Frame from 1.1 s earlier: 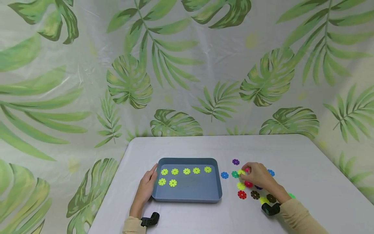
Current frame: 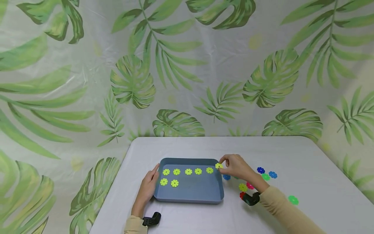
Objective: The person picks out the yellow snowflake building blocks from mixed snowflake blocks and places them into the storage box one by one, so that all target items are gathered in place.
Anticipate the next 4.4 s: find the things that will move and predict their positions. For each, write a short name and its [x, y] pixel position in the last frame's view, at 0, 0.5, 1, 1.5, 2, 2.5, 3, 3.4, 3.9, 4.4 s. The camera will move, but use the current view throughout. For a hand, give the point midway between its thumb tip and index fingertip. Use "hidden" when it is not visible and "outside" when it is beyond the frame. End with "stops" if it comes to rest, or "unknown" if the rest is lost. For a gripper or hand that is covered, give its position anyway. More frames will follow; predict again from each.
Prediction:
yellow snowflake block: [219, 166] [208, 169] [198, 170] [190, 175] [188, 180] stops
right hand: [221, 166] [210, 169] [199, 170] [192, 174] [190, 179] [191, 181] [190, 181] [195, 173] [224, 166] [250, 172]

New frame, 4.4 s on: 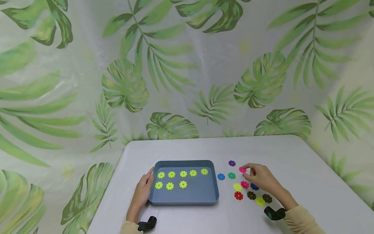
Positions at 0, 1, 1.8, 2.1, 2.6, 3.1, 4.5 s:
yellow snowflake block: [237, 187] [237, 187] [237, 186] [238, 186] [235, 180] [223, 174] [192, 185]
right hand: [243, 171] [240, 186] [238, 187] [239, 186] [237, 180] [224, 175] [194, 184]

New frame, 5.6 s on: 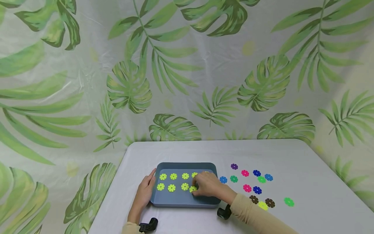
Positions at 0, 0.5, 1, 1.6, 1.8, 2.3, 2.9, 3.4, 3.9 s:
yellow snowflake block: [263, 205] [263, 205] [263, 205] [263, 205] [263, 205] [263, 205] [263, 204] [263, 199] [247, 186]
right hand: [195, 189] [203, 183] [227, 180] [253, 188] [255, 190] [260, 198] [262, 204] [261, 200] [247, 187]

